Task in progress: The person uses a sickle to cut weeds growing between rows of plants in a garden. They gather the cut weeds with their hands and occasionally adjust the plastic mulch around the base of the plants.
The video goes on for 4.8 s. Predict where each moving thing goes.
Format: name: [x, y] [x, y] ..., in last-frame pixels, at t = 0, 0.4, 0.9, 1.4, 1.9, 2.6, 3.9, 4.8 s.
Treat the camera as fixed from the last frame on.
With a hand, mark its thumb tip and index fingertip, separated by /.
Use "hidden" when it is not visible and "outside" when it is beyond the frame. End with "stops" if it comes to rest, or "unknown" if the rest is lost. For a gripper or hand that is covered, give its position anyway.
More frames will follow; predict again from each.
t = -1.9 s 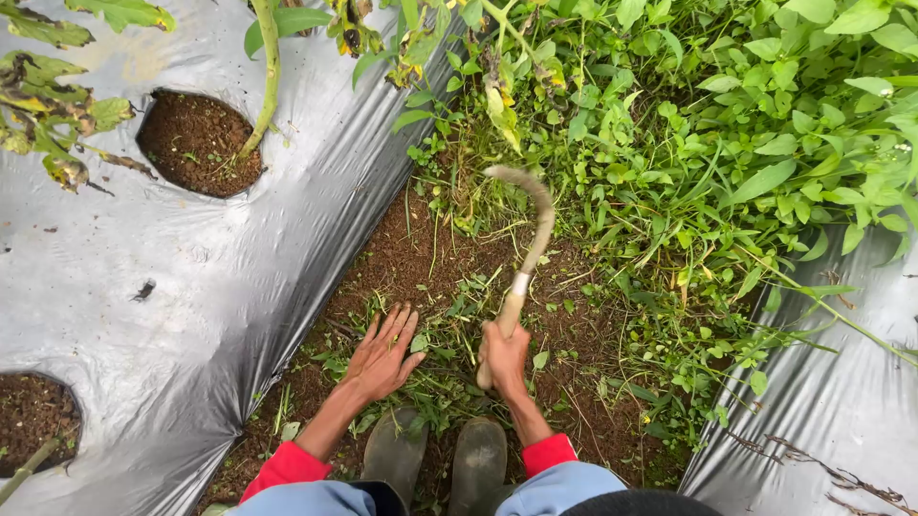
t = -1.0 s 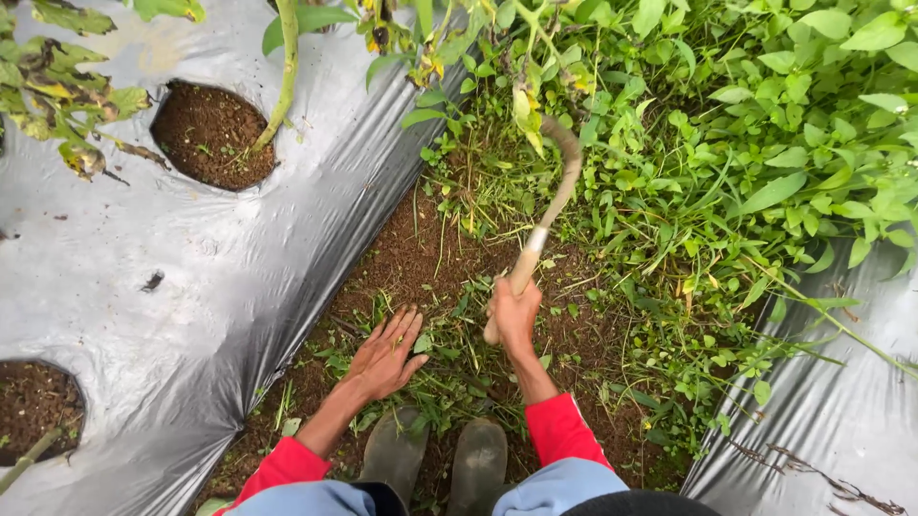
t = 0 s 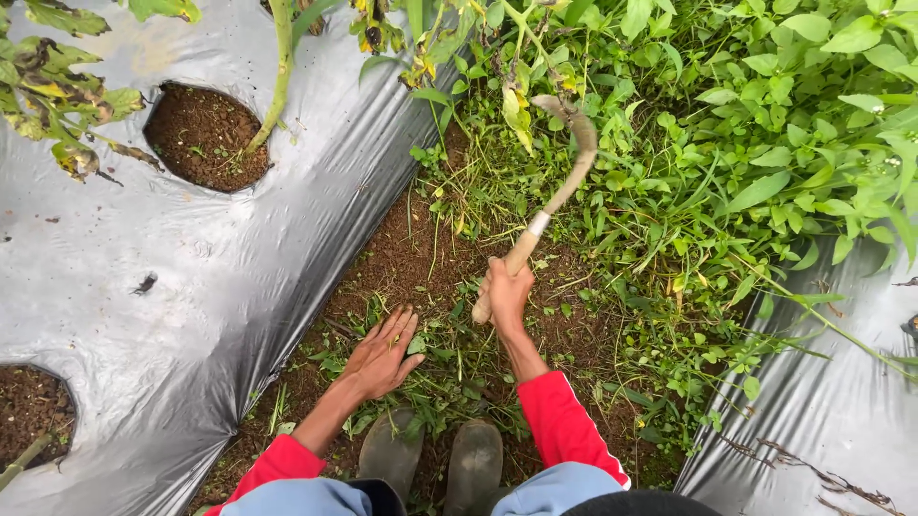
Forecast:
sickle with wooden handle: [552, 206] [547, 226] [502, 219] [482, 241] [485, 265] [515, 296] [562, 297] [550, 295]
long-leaved grass stalk: hidden hidden hidden [456, 144] [456, 144] [456, 144] [322, 345] [337, 370]
left hand: [423, 359]/[417, 319] [424, 357]/[418, 318] [425, 354]/[419, 317] [423, 354]/[417, 317] [422, 355]/[417, 317] [429, 351]/[425, 320] [432, 331]/[452, 324] [438, 349]/[452, 322]
right hand: [493, 261]/[493, 262] [494, 284]/[493, 284] [469, 288]/[471, 289] [454, 308]/[458, 310] [460, 336]/[462, 339] [498, 368]/[501, 370] [518, 355]/[522, 353] [513, 358]/[513, 357]

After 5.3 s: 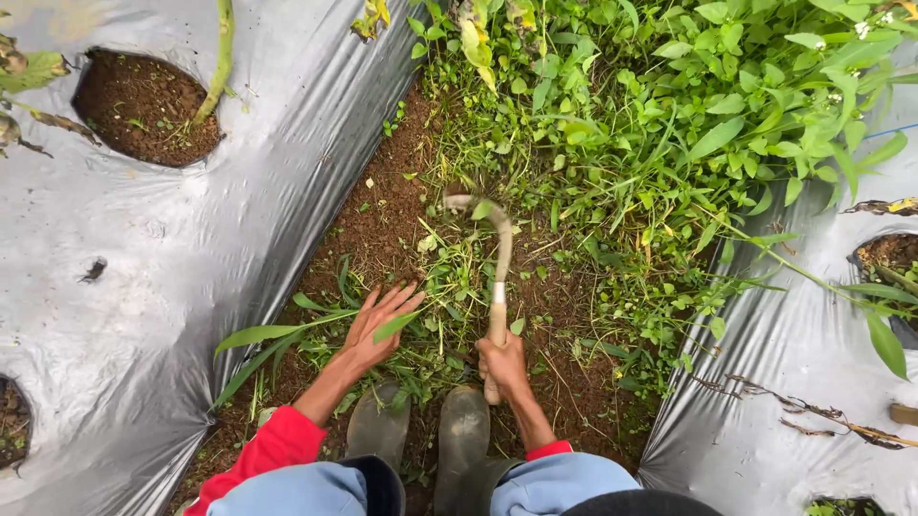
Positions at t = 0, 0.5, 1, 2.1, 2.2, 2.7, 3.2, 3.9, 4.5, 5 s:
sickle with wooden handle: [501, 278] [553, 246] [490, 228] [479, 221] [516, 219] [528, 176] [516, 176] [500, 209] [507, 199] [496, 213]
right hand: [480, 346]/[483, 344] [494, 299]/[496, 298] [483, 295]/[483, 291] [478, 285]/[477, 281] [485, 278]/[483, 275] [489, 238]/[489, 234] [483, 240]/[482, 234] [482, 279]/[483, 274] [479, 267]/[480, 264] [474, 280]/[474, 277]

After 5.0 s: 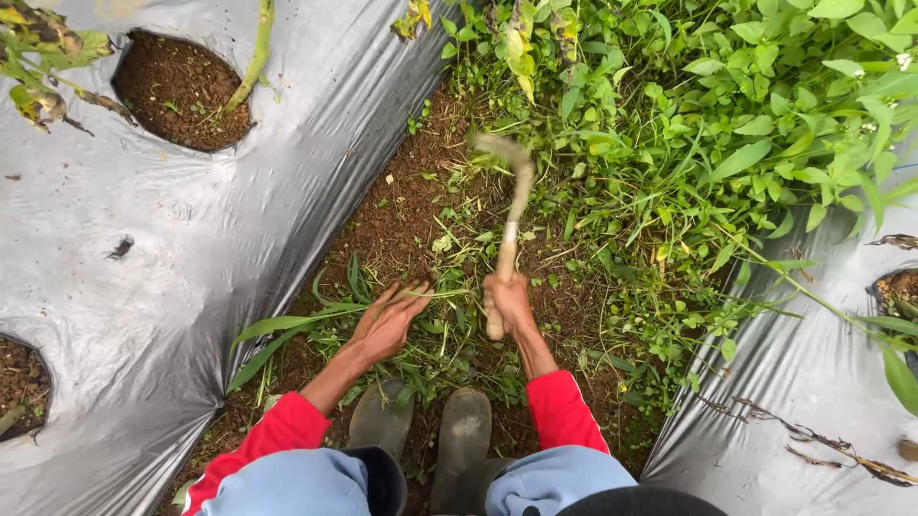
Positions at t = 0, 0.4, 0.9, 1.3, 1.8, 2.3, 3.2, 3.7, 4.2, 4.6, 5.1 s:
sickle with wooden handle: [514, 218] [507, 221] [543, 235] [551, 246] [521, 218] [550, 231] [526, 253] [558, 254] [513, 263] [516, 265] [542, 248]
long-leaved grass stalk: [318, 320] [312, 316] [320, 314] [317, 318] [311, 323] [313, 321] [307, 323] stops
left hand: [404, 312]/[431, 291] [400, 313]/[425, 296] [433, 342]/[426, 299] [427, 324]/[423, 296] [429, 316]/[434, 294] [419, 314]/[421, 287] [402, 312]/[407, 297] [388, 305]/[398, 304] stops
right hand: [487, 284]/[487, 280] [485, 289]/[485, 285] [496, 297]/[497, 294] [498, 301]/[498, 297] [491, 284]/[490, 280] [498, 285]/[501, 283] [490, 321]/[493, 316] [502, 306]/[508, 305] [489, 330]/[488, 328] [490, 331]/[490, 328] [489, 300]/[494, 297]

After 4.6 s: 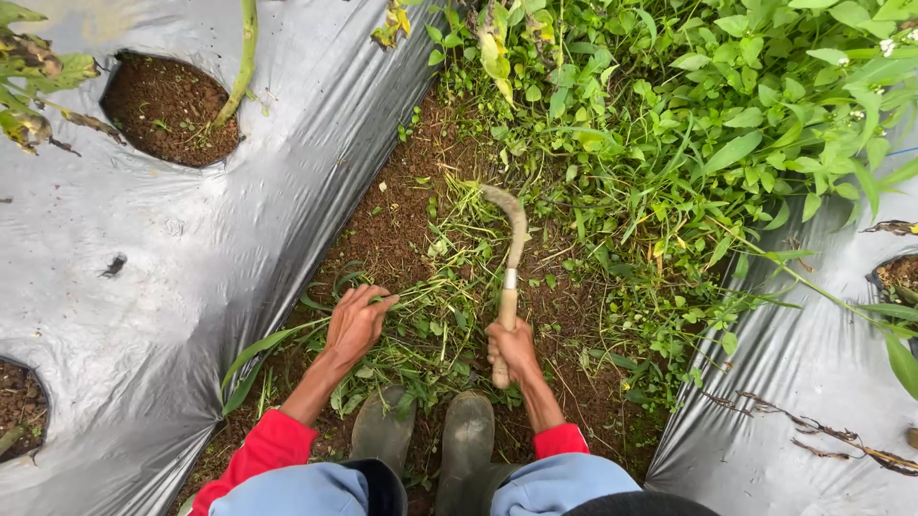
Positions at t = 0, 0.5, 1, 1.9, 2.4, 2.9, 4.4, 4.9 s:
sickle with wooden handle: [514, 264] [539, 246] [481, 253] [467, 256] [516, 265] [574, 269] [561, 279] [565, 246]
pile of cut weeds: [426, 337] [426, 337] [426, 337] [426, 337] [426, 337] [415, 318] [422, 322] [421, 337]
left hand: [381, 309]/[394, 305] [383, 313]/[399, 309] [380, 311]/[395, 309] [376, 308]/[393, 303] [370, 304]/[391, 295] [460, 291]/[440, 212] [412, 299]/[439, 265] [430, 352]/[455, 291]
right hand: [490, 332]/[490, 328] [488, 301]/[493, 297] [473, 323]/[475, 320] [473, 330]/[473, 328] [487, 332]/[494, 330] [530, 330]/[532, 329] [522, 339]/[525, 338] [516, 298]/[520, 298]

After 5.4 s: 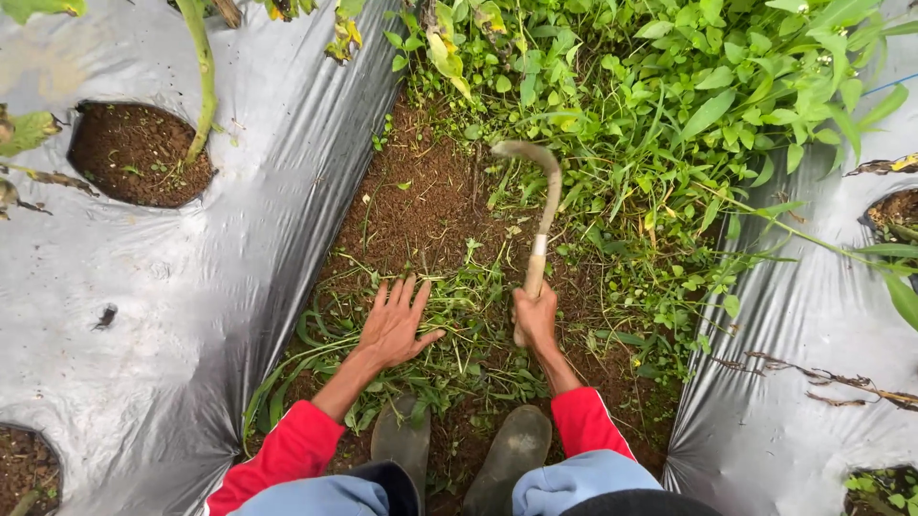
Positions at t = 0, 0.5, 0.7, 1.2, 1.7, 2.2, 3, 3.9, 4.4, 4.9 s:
sickle with wooden handle: [544, 229] [535, 254] [556, 259] [506, 259] [528, 211] [529, 189] [526, 215] [479, 211] [516, 194] [474, 220]
right hand: [517, 292]/[519, 291] [523, 324]/[535, 309] [528, 321]/[536, 315] [499, 325]/[511, 312] [528, 278]/[535, 266] [516, 257]/[523, 246] [498, 275]/[502, 276] [490, 281]/[490, 277] [489, 261]/[490, 259] [487, 289]/[487, 286]

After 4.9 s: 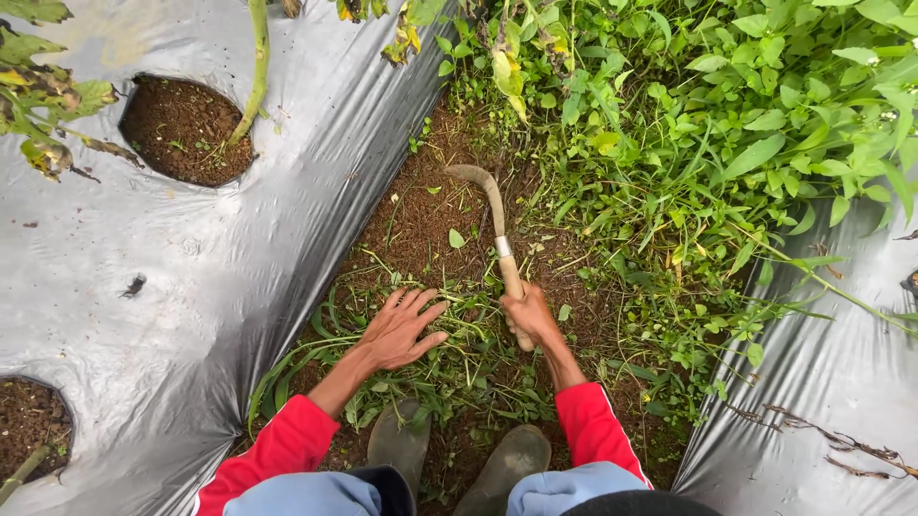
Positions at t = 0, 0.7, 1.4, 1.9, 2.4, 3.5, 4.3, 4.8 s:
sickle with wooden handle: [499, 232] [525, 215] [546, 198] [540, 192] [537, 190] [511, 212] [544, 210] [528, 235]
right hand: [503, 303]/[503, 300] [512, 283]/[513, 281] [512, 260]/[513, 256] [503, 257]/[505, 256] [500, 252]/[502, 249] [506, 284]/[509, 282] [519, 278]/[519, 277] [514, 307]/[513, 305]

